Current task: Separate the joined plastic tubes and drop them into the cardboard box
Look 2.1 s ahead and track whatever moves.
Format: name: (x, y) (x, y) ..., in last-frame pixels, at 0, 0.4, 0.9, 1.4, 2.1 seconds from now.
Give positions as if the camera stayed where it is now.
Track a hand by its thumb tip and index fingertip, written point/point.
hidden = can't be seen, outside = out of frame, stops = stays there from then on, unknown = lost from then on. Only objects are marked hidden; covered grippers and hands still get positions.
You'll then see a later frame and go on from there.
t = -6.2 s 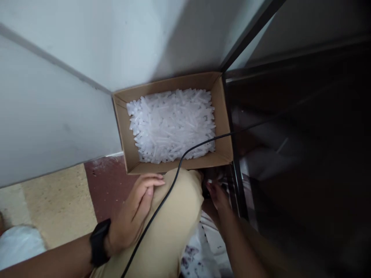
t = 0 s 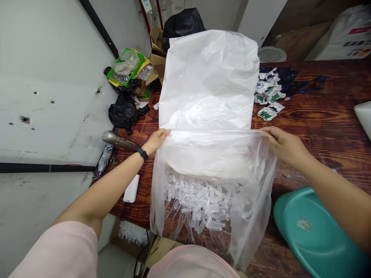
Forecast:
white sack with clear plastic liner: (210, 143) (212, 132) (209, 139) (209, 127) (217, 138)
left hand: (169, 130)/(168, 139) (182, 123)/(181, 124) (165, 160)/(167, 155) (185, 129)/(188, 131) (134, 199)/(127, 191)
right hand: (260, 134)/(255, 134) (248, 124)/(250, 122) (243, 173)/(238, 174) (213, 124)/(211, 122) (215, 223)/(210, 220)

